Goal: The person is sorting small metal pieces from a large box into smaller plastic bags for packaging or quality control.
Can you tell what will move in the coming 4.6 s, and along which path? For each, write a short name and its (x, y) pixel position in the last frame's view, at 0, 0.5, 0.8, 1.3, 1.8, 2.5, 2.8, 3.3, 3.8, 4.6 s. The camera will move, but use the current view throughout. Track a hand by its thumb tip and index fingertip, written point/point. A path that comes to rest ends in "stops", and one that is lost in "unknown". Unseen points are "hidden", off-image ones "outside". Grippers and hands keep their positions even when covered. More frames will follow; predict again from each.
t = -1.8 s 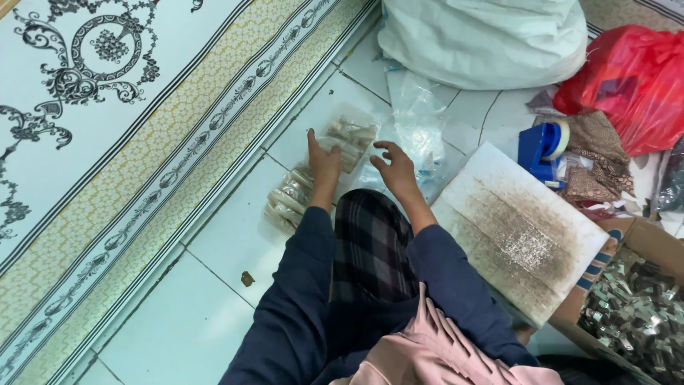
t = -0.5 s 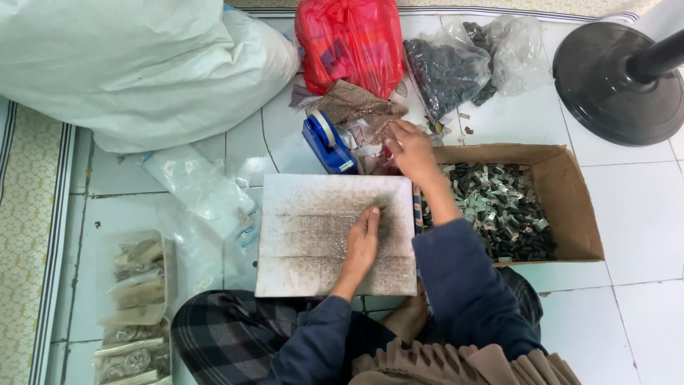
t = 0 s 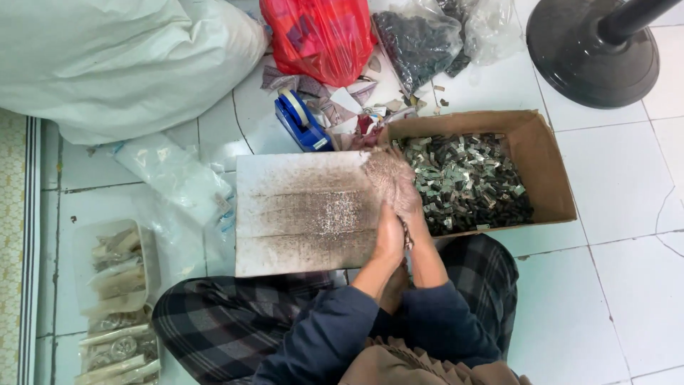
brown patterned cloth: (389, 180) (365, 173) (362, 171) (331, 107) (354, 102) (389, 95) stops
left hand: (373, 180)/(389, 172) (383, 182)/(358, 170) (348, 166)/(344, 161) (340, 86)/(325, 79) unknown
right hand: (466, 201)/(468, 216) (402, 186)/(383, 180) (387, 183)/(359, 174) (418, 183)/(389, 181) (460, 188)/(454, 181) (436, 212)/(436, 215) (453, 206)/(451, 211) (404, 208)/(394, 194) (433, 217)/(423, 215) (412, 225)/(407, 214)

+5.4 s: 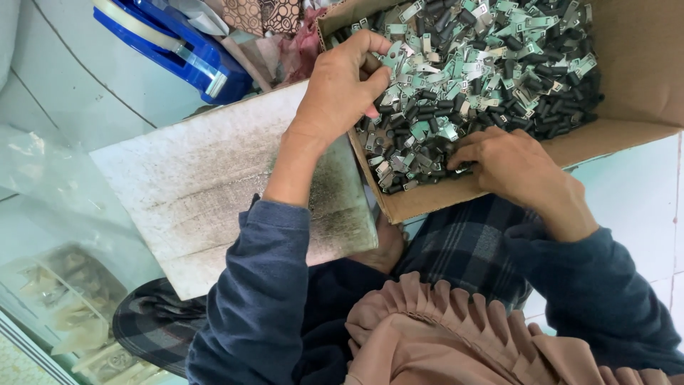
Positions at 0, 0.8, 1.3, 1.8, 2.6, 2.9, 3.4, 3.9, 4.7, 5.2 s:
long curved metal blade: (387, 60) (349, 24) (354, 26) (350, 31) (351, 30) (352, 32) (361, 71) (249, 190) (218, 208) (234, 209)
slim metal blade: hidden hidden hidden hidden hidden hidden hidden (300, 200) (245, 205) (252, 205)
left hand: (386, 74)/(393, 58) (359, 41)/(344, 12) (362, 44)/(349, 14) (357, 47)/(344, 23) (356, 47)/(347, 22) (358, 50)/(350, 24) (365, 89)/(361, 70) (257, 202)/(249, 194) (229, 217)/(201, 197) (405, 154)/(416, 132)
right hand: (484, 170)/(455, 167) (379, 101)/(358, 77) (435, 103)/(420, 95) (362, 127)/(349, 81) (449, 79)/(457, 68) (432, 88)/(447, 75) (456, 96)/(453, 65) (329, 216)/(306, 211) (256, 216)/(245, 193) (425, 123)/(417, 107)

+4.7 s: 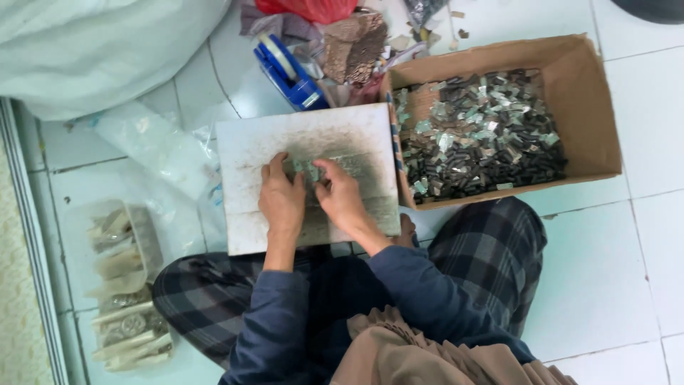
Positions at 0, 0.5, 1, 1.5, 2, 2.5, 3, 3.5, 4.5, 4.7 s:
long curved metal blade: (293, 171) (308, 170) stops
left hand: (301, 176)/(287, 157) (434, 151)/(442, 137) (424, 164)/(422, 145) (421, 159)/(410, 124) (413, 151)/(416, 130) (405, 137)/(407, 119) (415, 156)/(430, 128) (411, 157)/(413, 126) (412, 154)/(415, 139) (423, 135)/(431, 115)
right hand: (318, 183)/(316, 163) (448, 133)/(444, 122) (482, 123)/(475, 117) (447, 143)/(430, 121) (490, 127)/(480, 116) (459, 145)/(459, 123) (451, 147)/(440, 142) (451, 147)/(435, 134) (441, 139)/(443, 135) (452, 126)/(457, 125)

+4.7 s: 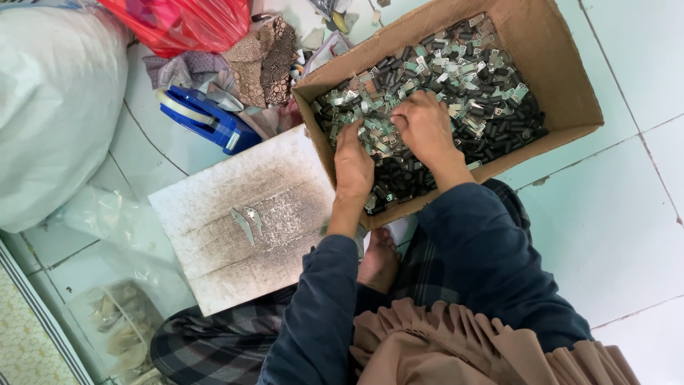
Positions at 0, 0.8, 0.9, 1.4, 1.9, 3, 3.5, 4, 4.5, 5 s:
short metal blade: hidden hidden hidden hidden hidden (297, 208) (286, 218) (275, 203) stops
left hand: (356, 146)/(358, 121) (255, 228)/(252, 218) (256, 229)/(253, 219) (339, 158)/(347, 145) (356, 142)/(360, 130) (281, 205)/(276, 200) (272, 207)/(263, 199) (268, 251)/(246, 230) (267, 239)/(244, 218) (359, 171)/(379, 136)
right hand: (392, 120)/(397, 117) (277, 227)/(273, 221) (274, 232)/(270, 225) (365, 141)/(363, 136) (375, 144)/(375, 134) (303, 220)/(305, 214) (287, 228)/(293, 222) (271, 270)/(268, 230) (284, 246)/(271, 225) (423, 119)/(416, 111)

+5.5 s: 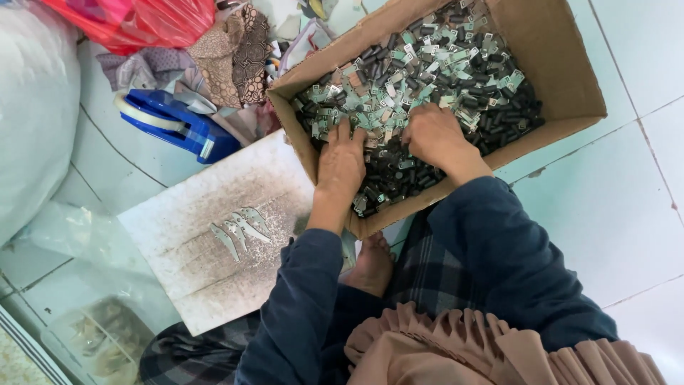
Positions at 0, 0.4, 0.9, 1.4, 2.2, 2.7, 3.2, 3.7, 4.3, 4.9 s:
small shiny metal blade: hidden hidden hidden hidden (318, 226) (270, 223) stops
left hand: (360, 155)/(363, 137) (360, 156)/(378, 132) (361, 165)/(373, 165) (351, 152)/(358, 133) (261, 230)/(258, 227) (236, 224)/(243, 215) (354, 159)/(366, 146) (378, 158)/(375, 137) (372, 156)/(365, 120) (370, 158)/(371, 130)
right hand: (415, 137)/(407, 141) (423, 124)/(401, 132) (412, 131)/(399, 141) (395, 134)/(398, 127) (282, 239)/(279, 237) (257, 244)/(259, 239) (388, 139)/(383, 134) (436, 125)/(444, 99) (383, 157)/(371, 131) (435, 123)/(438, 100)

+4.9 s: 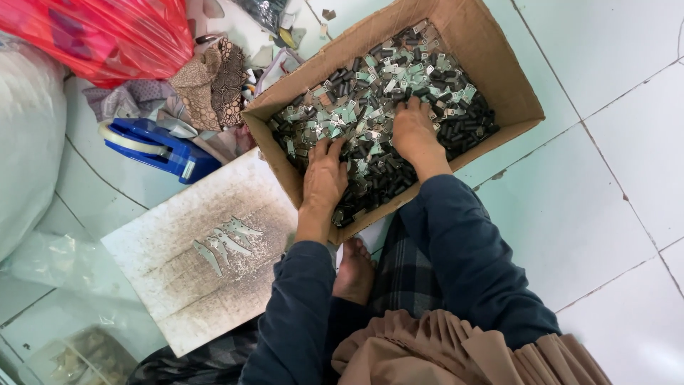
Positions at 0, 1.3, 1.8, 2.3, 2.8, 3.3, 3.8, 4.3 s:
left hand: (344, 166)/(343, 139) (344, 162)/(343, 136) (339, 166)/(353, 144) (343, 167)/(353, 148) (345, 167)/(353, 149) (342, 169)/(351, 150) (342, 169)/(352, 150) (334, 162)/(338, 149)
right hand: (401, 130)/(403, 110) (412, 134)/(394, 137) (437, 91)/(420, 76) (389, 146)/(370, 132) (427, 84)/(410, 76) (401, 112)/(396, 85) (373, 141)/(364, 115) (346, 152)/(334, 138)

